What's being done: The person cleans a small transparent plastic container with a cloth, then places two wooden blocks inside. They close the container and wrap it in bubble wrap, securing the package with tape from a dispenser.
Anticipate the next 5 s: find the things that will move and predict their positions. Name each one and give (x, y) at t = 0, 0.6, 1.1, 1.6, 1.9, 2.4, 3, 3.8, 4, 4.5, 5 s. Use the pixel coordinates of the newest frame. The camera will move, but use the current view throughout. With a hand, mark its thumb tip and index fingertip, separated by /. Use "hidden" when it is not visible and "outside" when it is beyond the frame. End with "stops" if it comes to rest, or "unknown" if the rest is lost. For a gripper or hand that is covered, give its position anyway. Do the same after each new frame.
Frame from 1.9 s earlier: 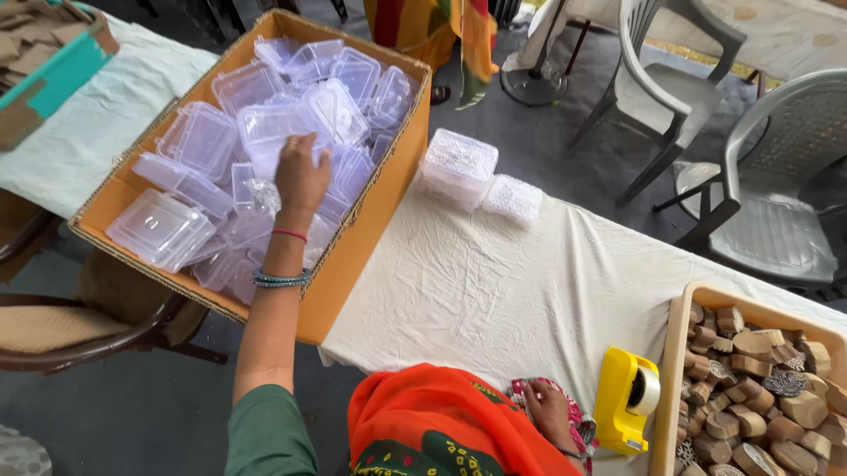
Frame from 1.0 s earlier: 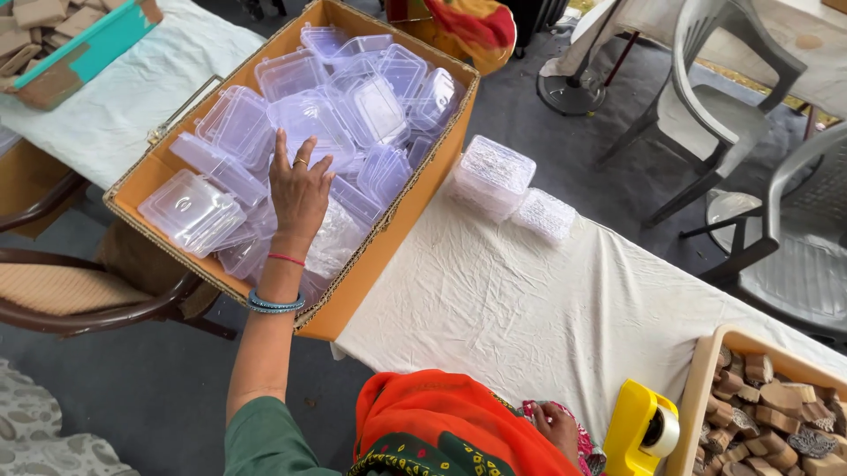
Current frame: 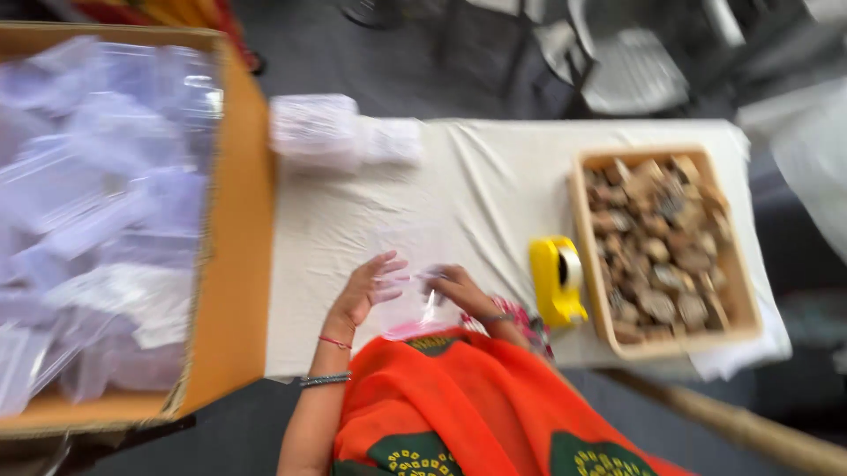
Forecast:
small clear hinged plastic container: (413, 284) (400, 244) (406, 232) (409, 246) (407, 241) (400, 248) (408, 247) (409, 249) (410, 250) (402, 254) (415, 258)
red patterned cloth: (519, 321) (496, 304) (412, 266) (424, 274) (410, 295) (409, 300) (421, 286) (418, 297) (416, 302) (429, 247) (393, 224)
left hand: (380, 262)/(389, 252) (372, 233)/(391, 233) (379, 225)/(402, 224) (393, 240)/(413, 249) (386, 239)/(403, 261) (384, 245)/(404, 257) (393, 247)/(409, 265) (396, 252)/(411, 268) (395, 251)/(407, 276) (384, 247)/(399, 241) (396, 242)/(413, 244)
right hand: (432, 280)/(422, 281) (507, 319)/(504, 302) (423, 281)/(410, 269) (435, 269)/(425, 256) (420, 291)/(404, 282) (425, 295)/(413, 286) (436, 282)/(431, 267) (428, 290)/(426, 281) (425, 294)/(420, 287) (442, 253)/(432, 240) (408, 244)/(403, 235)

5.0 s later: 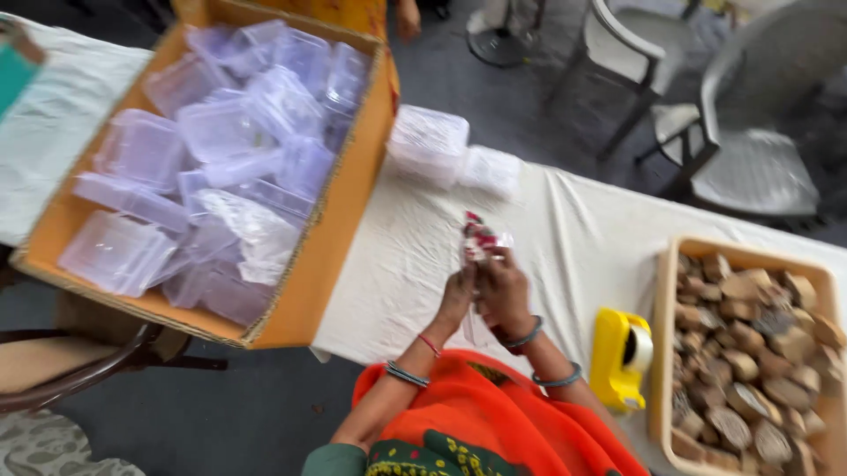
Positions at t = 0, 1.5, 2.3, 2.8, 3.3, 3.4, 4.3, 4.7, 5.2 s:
small clear hinged plastic container: (479, 284) (467, 322) (458, 257) (457, 264) (464, 269) (465, 270) (471, 295) (485, 287) (447, 266)
red patterned cloth: (479, 243) (489, 272) (515, 303) (455, 285) (474, 289) (468, 300) (487, 263) (477, 302) (506, 289)
left hand: (466, 264)/(480, 272) (468, 261)/(477, 268) (437, 249)/(460, 250) (441, 265)/(455, 267) (447, 269)/(458, 267) (447, 269)/(457, 265) (470, 281)/(478, 277) (464, 278)/(471, 266) (419, 250)/(434, 244)
right hand: (481, 268)/(479, 258) (489, 274)/(497, 280) (521, 275)/(512, 284) (451, 311)/(442, 296) (469, 296)/(477, 302) (463, 302)/(468, 312) (483, 272)/(482, 256) (470, 302)/(477, 305) (528, 272)/(524, 262)

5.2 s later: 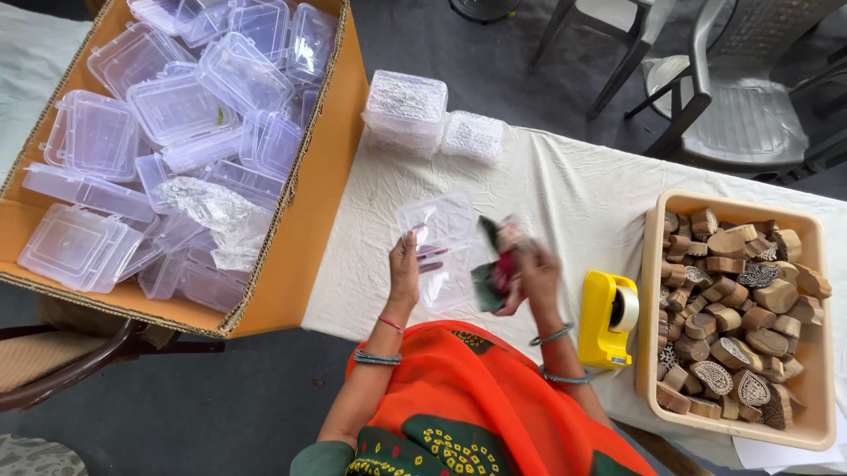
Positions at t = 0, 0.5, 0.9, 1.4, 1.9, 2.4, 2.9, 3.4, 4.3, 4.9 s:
small clear hinged plastic container: (439, 249) (464, 268) (431, 226) (461, 232) (459, 220) (432, 219) (472, 230) (462, 240) (499, 273) (475, 263)
red patterned cloth: (500, 268) (508, 319) (800, 313) (500, 256) (465, 298) (473, 278) (467, 274) (479, 271) (534, 260) (524, 275)
left hand: (410, 233)/(426, 226) (441, 238)/(455, 241) (402, 228)/(415, 224) (436, 236)/(448, 231) (434, 230)/(440, 218) (410, 231)/(413, 215) (451, 235)/(463, 226) (451, 238)/(461, 234) (482, 251)/(491, 239) (462, 246)/(469, 235)
right hand: (522, 251)/(518, 241) (500, 277)/(497, 281) (811, 284)/(814, 275) (503, 247)/(500, 240) (467, 290)/(457, 287) (491, 294)/(485, 274) (482, 290)/(470, 276) (484, 275)/(477, 255) (526, 267)/(523, 248) (542, 271)/(535, 259)

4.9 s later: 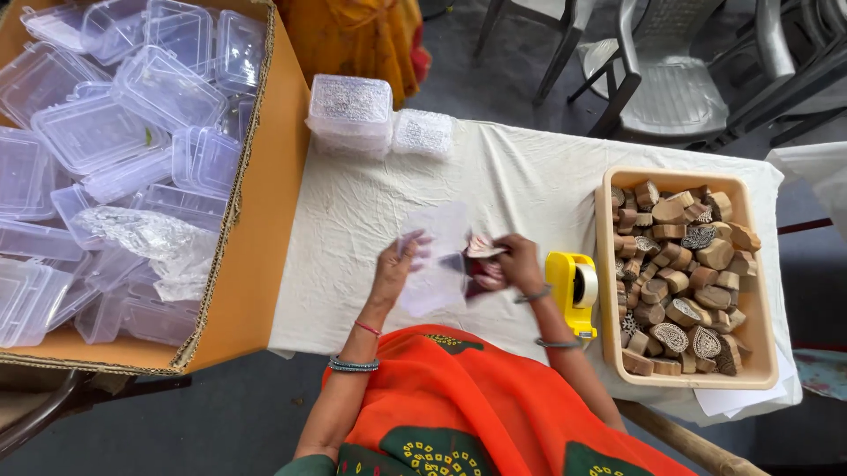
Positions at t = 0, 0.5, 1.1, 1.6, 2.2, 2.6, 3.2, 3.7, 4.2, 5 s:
small clear hinged plastic container: (433, 258) (439, 258) (465, 234) stops
red patterned cloth: (482, 264) (549, 347) (549, 347) (549, 347) (541, 338) (461, 267) (417, 261) (424, 284) (424, 278) (439, 297)
carved wooden block: hidden hidden hidden (651, 292) (448, 288) (446, 282) (408, 268) (414, 268) (402, 258) (398, 248)
left hand: (417, 243)/(424, 230) (419, 230)/(420, 224) (457, 304)/(454, 275) (488, 292)/(482, 276) (437, 262)/(464, 276) (438, 254)/(461, 257) (392, 245)/(418, 243) (397, 241)/(419, 237) (379, 243)/(390, 231) (384, 243)/(397, 240)
right hand: (502, 258)/(494, 247) (468, 278)/(469, 257) (538, 291)/(543, 291) (643, 294)/(663, 293) (508, 345)/(517, 322) (467, 276)/(470, 262) (417, 260)/(426, 259) (429, 263)/(425, 252) (417, 275)/(424, 257) (433, 272)/(433, 266)

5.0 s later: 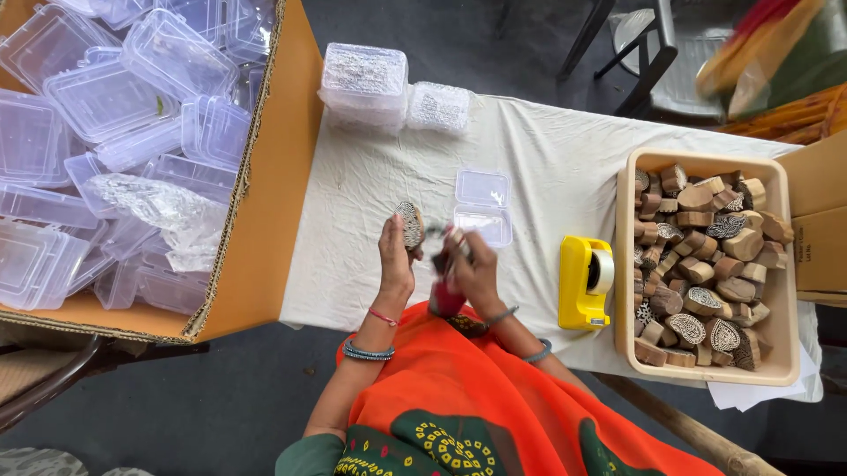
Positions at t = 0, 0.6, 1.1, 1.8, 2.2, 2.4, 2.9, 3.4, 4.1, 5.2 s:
red patterned cloth: (447, 275) (443, 258) (471, 270) (466, 306) (466, 306) (466, 306) (466, 306) (466, 306) (463, 293) (469, 300)
carved wooden block: (409, 225) (424, 225) (430, 240) (445, 297) (420, 321) (411, 320) (346, 343) (313, 367) (346, 311) (449, 253)
small cardboard box of bubble wrap: (821, 225) (821, 225) (821, 225) outside (778, 200) (709, 199) (509, 198) (267, 254) (293, 246) (293, 246)
left hand: (394, 220)/(408, 217) (414, 222)/(420, 224) (426, 248)/(420, 244) (434, 269)/(436, 273) (420, 295)/(420, 302) (410, 293)/(411, 300) (351, 314)/(354, 296) (310, 342)/(305, 328) (332, 282)/(346, 293) (441, 248)/(446, 240)
right hand: (443, 249)/(443, 243) (450, 233)/(447, 227) (493, 239)/(494, 235) (803, 253)/outside unknown

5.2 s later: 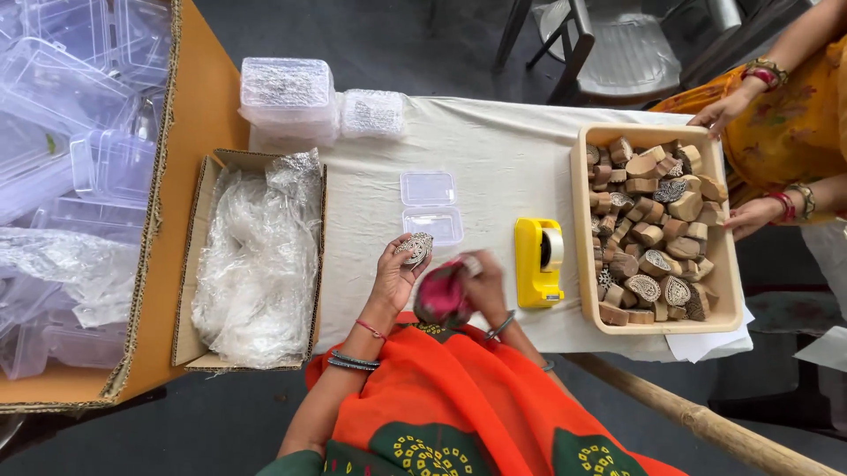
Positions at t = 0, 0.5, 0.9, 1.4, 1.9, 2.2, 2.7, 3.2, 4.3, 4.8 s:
red patterned cloth: (443, 294) (452, 298) (427, 295) (500, 304) stops
carved wooden block: (416, 249) (418, 254) (407, 277) (419, 258) (415, 231) (406, 238) (416, 232) stops
carved wooden block: (656, 263) (656, 263) (656, 263) (656, 263) (656, 263) (656, 263) (656, 263) (656, 263) (603, 231) (611, 238)
left hand: (407, 245)/(410, 236) (405, 250)/(409, 256) (406, 252)/(408, 256) (405, 246)/(408, 245) (402, 255)/(394, 238) (410, 272)/(397, 247) (390, 275)/(382, 260) (402, 281)/(401, 274) (404, 284)/(407, 279) (405, 285)/(408, 280)
right hand: (451, 271)/(451, 258) (448, 280)/(452, 270) (428, 287)/(424, 269) (443, 276)/(451, 247) (411, 243)/(422, 227) (403, 245)/(418, 239) (495, 266)/(498, 264) (629, 274)/(640, 265) (613, 238)/(622, 231) (630, 242)/(627, 241)

